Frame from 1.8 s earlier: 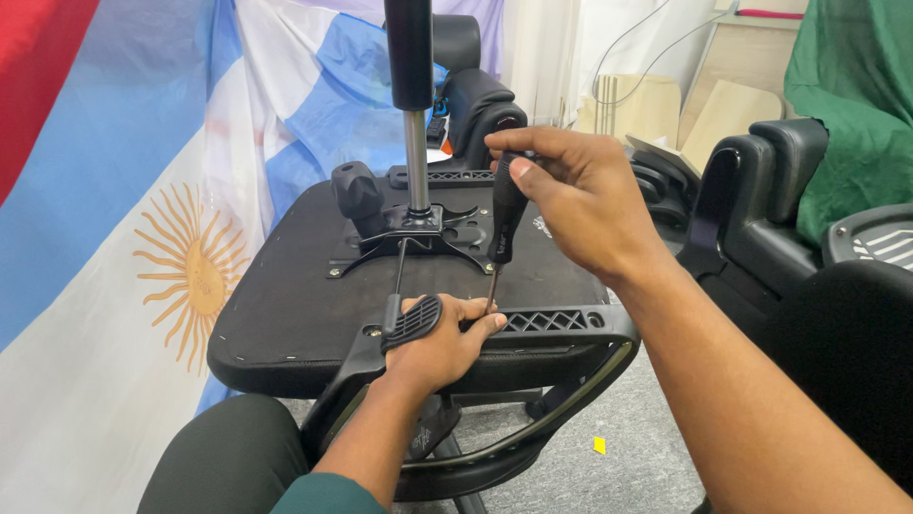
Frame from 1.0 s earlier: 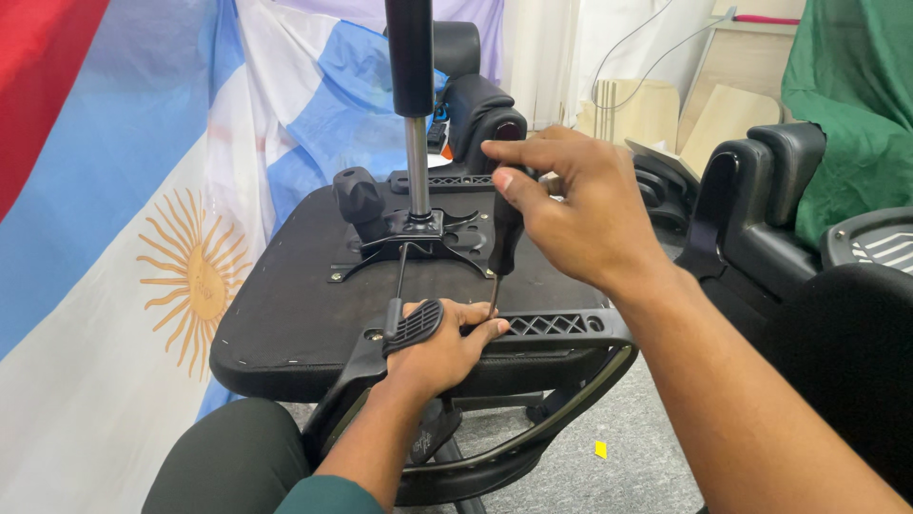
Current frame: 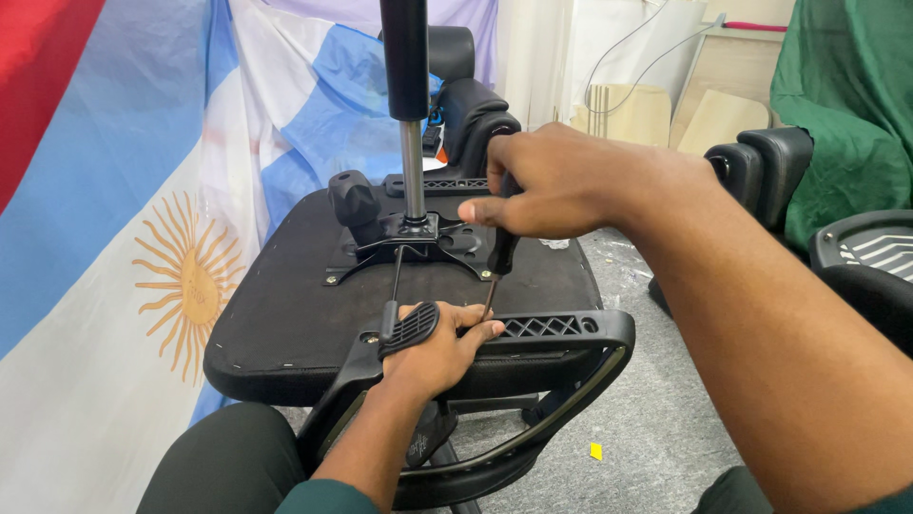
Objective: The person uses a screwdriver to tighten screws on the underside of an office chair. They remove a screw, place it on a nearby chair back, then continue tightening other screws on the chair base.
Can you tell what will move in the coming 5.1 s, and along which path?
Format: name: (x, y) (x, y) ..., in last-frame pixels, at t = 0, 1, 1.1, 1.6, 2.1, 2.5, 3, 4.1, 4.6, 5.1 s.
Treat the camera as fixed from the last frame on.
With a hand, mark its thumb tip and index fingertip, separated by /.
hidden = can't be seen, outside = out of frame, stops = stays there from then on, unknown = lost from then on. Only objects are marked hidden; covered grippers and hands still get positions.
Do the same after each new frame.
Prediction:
right hand: (486, 226)/(510, 201) (495, 221)/(522, 199) (512, 232)/(523, 216) (503, 224)/(512, 193) (514, 238)/(508, 214) (511, 235)/(513, 209) (506, 233)/(507, 210) (506, 235)/(498, 210) (513, 235)/(514, 217) (499, 229)/(506, 204)

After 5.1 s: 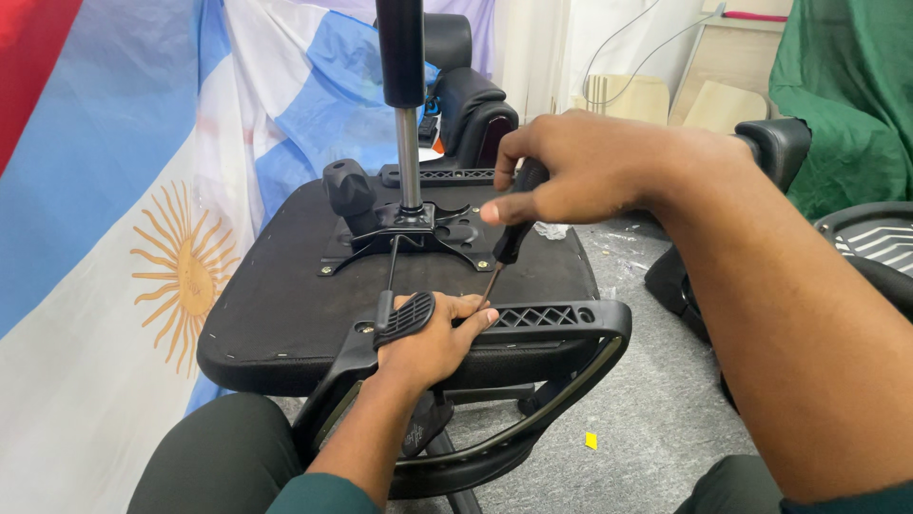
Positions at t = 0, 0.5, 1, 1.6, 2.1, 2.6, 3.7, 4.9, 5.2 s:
black-handled screwdriver: (512, 236) (511, 235) (512, 236) (515, 235) (507, 235) (516, 237) (501, 236) (526, 260) (504, 233)
right hand: (498, 222)/(506, 196) (514, 233)/(513, 217) (498, 218)/(516, 200) (494, 199)/(516, 186) (515, 230)/(508, 202) (515, 217)/(523, 192) (510, 229)/(500, 203) (507, 258)/(528, 207) (480, 216)/(510, 180)

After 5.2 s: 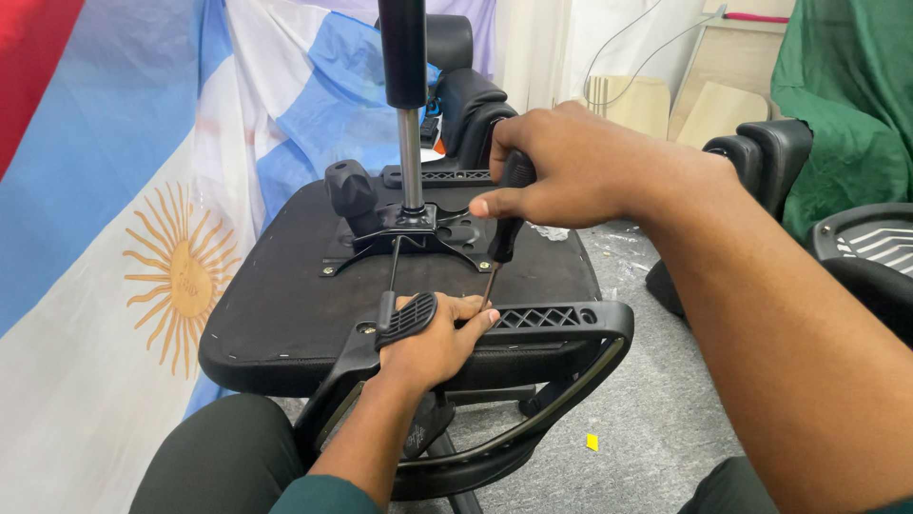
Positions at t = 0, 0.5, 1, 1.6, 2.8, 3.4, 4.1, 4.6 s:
right hand: (481, 216)/(512, 180) (510, 236)/(512, 210) (499, 226)/(498, 197) (504, 229)/(495, 199) (477, 190)/(467, 145) (502, 189)/(496, 147) (500, 174)/(480, 140) (492, 170)/(487, 145)

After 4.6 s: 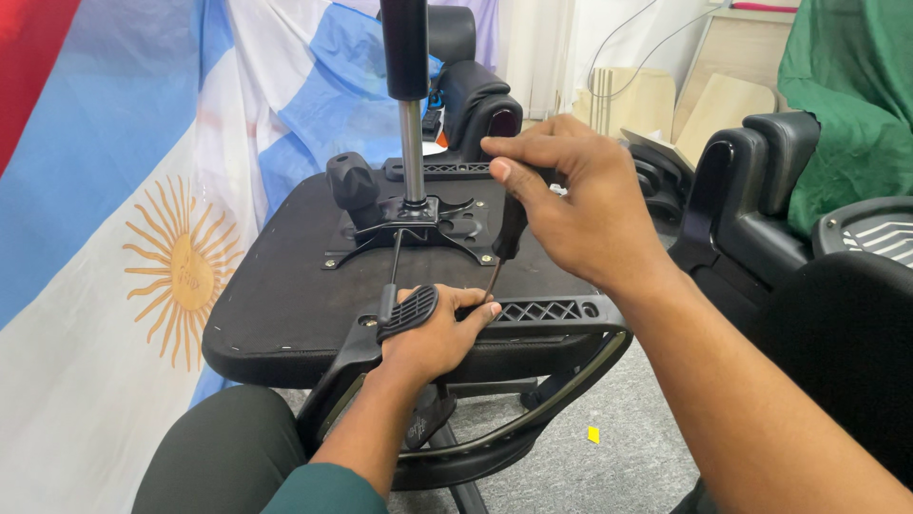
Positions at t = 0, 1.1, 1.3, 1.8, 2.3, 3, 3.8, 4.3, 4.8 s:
left hand: (500, 311)/(487, 298) (502, 316)/(487, 305) (502, 315)/(487, 303) (504, 318)/(488, 306) (506, 321)/(487, 310) (504, 319)/(481, 318) (504, 322)/(481, 319) (505, 319)/(489, 305) (503, 314)/(488, 302)
right hand: (491, 166)/(485, 140) (512, 226)/(498, 207) (487, 216)/(512, 202) (501, 230)/(489, 201) (480, 219)/(487, 184) (498, 210)/(496, 188) (501, 219)/(505, 179) (504, 222)/(492, 185) (502, 180)/(494, 133)

